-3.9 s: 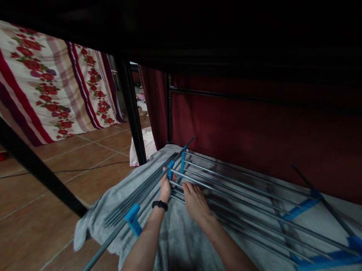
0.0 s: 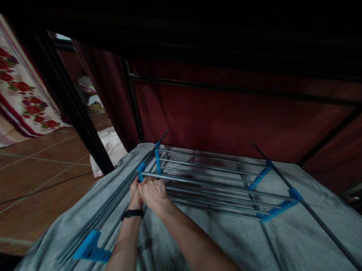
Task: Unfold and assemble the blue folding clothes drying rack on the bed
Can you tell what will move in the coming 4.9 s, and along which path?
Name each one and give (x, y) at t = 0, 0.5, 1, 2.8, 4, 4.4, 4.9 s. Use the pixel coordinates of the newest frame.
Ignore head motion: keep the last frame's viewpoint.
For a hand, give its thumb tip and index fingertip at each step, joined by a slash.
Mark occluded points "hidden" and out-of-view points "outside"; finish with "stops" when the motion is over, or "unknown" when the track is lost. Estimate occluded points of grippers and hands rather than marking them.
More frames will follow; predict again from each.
right hand: (140, 185)/(145, 183) (141, 182)/(144, 183) (152, 186)/(147, 184) (151, 194)/(152, 182) (289, 196)/(285, 191) (289, 194)/(283, 193) (288, 194)/(282, 194)

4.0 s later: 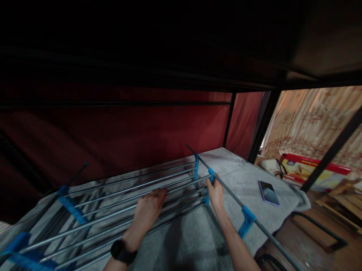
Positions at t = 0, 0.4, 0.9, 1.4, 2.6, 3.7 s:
blue and metal drying rack: (144, 218) (145, 219) (145, 219) (144, 217) (143, 218) (155, 209)
left hand: (164, 196)/(167, 194) (165, 197)/(167, 194) (165, 196)/(168, 194) (165, 195)/(166, 195) (158, 171)/(161, 167) (174, 168)/(177, 166)
right hand: (209, 179)/(208, 176) (208, 178)/(208, 178) (208, 178)/(207, 179) (208, 178)/(208, 179) (216, 174)/(215, 171) (196, 163)/(194, 156)

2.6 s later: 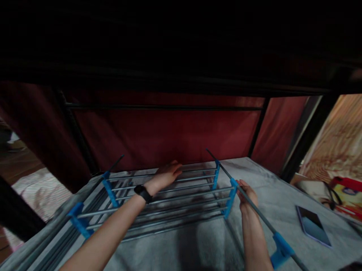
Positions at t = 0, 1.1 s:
blue and metal drying rack: (164, 213) (174, 207)
left hand: (181, 171)/(184, 167) (195, 171)/(197, 169)
right hand: (241, 185)/(239, 181) (218, 169)/(216, 162)

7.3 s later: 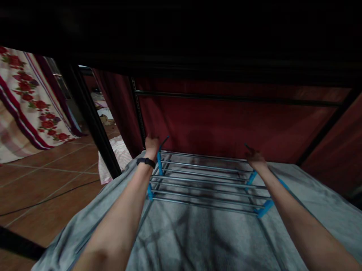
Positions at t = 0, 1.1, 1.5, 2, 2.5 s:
left hand: (160, 139)/(161, 135) (151, 174)/(153, 170) (150, 174)/(151, 175) stops
right hand: (244, 155)/(244, 153) (204, 183)/(201, 183) (204, 183)/(202, 184) (204, 182)/(203, 186) (209, 183)/(208, 182)

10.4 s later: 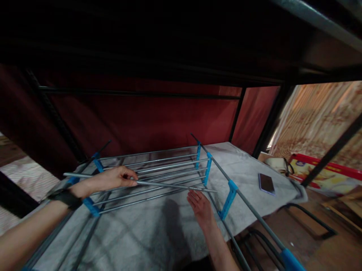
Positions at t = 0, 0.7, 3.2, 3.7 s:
right hand: (199, 193)/(196, 191) (196, 199)/(196, 200) (211, 184)/(217, 181) (204, 177)/(206, 177)

